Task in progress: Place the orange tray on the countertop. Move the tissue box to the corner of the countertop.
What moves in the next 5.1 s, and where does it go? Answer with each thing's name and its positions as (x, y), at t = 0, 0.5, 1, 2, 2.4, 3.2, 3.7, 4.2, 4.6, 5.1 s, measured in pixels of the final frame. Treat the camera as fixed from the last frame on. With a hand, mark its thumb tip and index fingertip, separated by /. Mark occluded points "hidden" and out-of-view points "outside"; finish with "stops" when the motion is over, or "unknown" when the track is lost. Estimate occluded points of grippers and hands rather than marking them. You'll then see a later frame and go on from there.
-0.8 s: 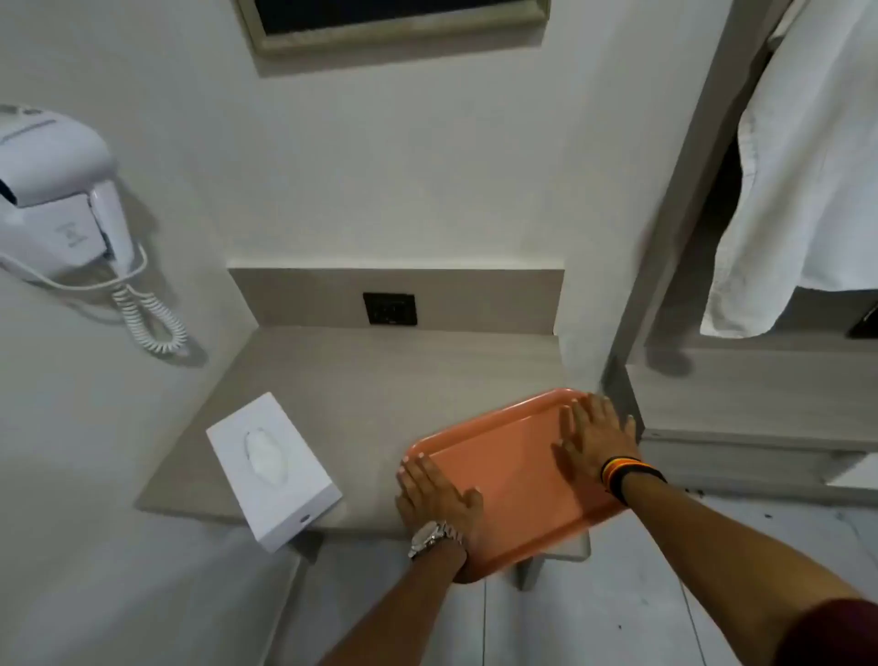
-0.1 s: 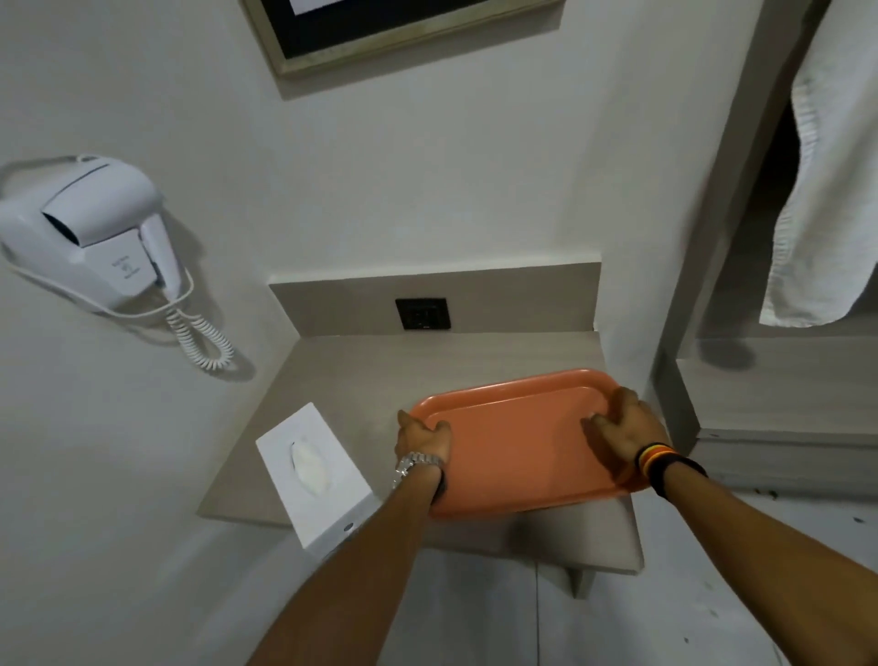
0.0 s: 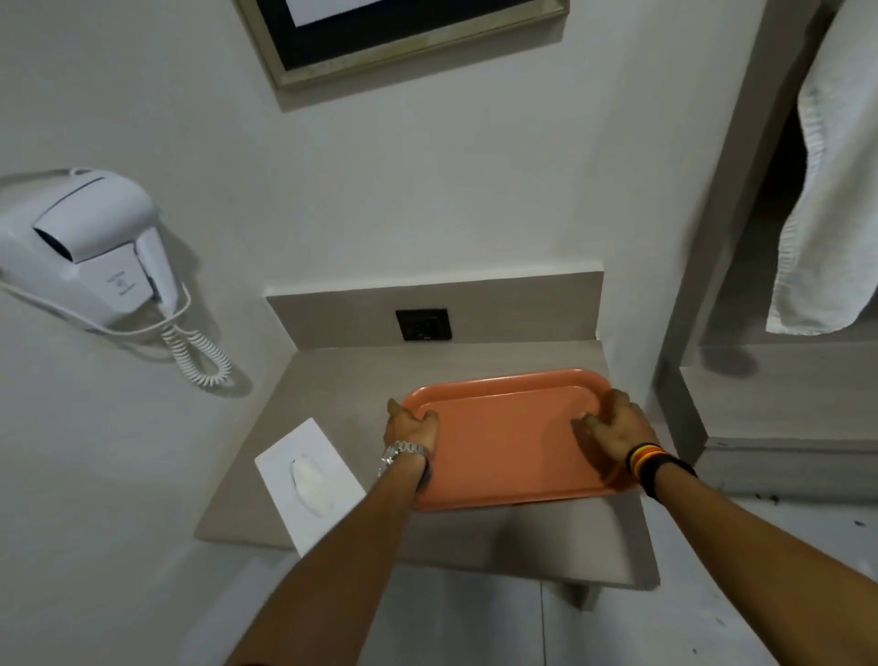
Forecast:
orange plastic tray: (510, 439) (463, 393) (458, 394) (463, 383) stops
white tissue box: (313, 486) (313, 486) (313, 486) (313, 486) (313, 486) (300, 462) (294, 388) (283, 387) (281, 386) (278, 374)
left hand: (431, 414)/(388, 402) (390, 364)/(365, 354) (399, 398)/(384, 378) (411, 437)/(398, 405) (310, 464)/(276, 449) (271, 457)/(285, 462) (268, 374)/(279, 387) (290, 406)/(274, 387) (326, 454)/(303, 423) (312, 447)/(288, 411)
right hand: (579, 415)/(604, 398) (518, 372)/(543, 366) (504, 400)/(532, 377) (466, 452)/(486, 409) (364, 446)/(365, 404) (311, 455)/(323, 440) (300, 378)/(312, 379) (302, 407)/(313, 391) (333, 482)/(343, 450) (335, 486)/(346, 454)

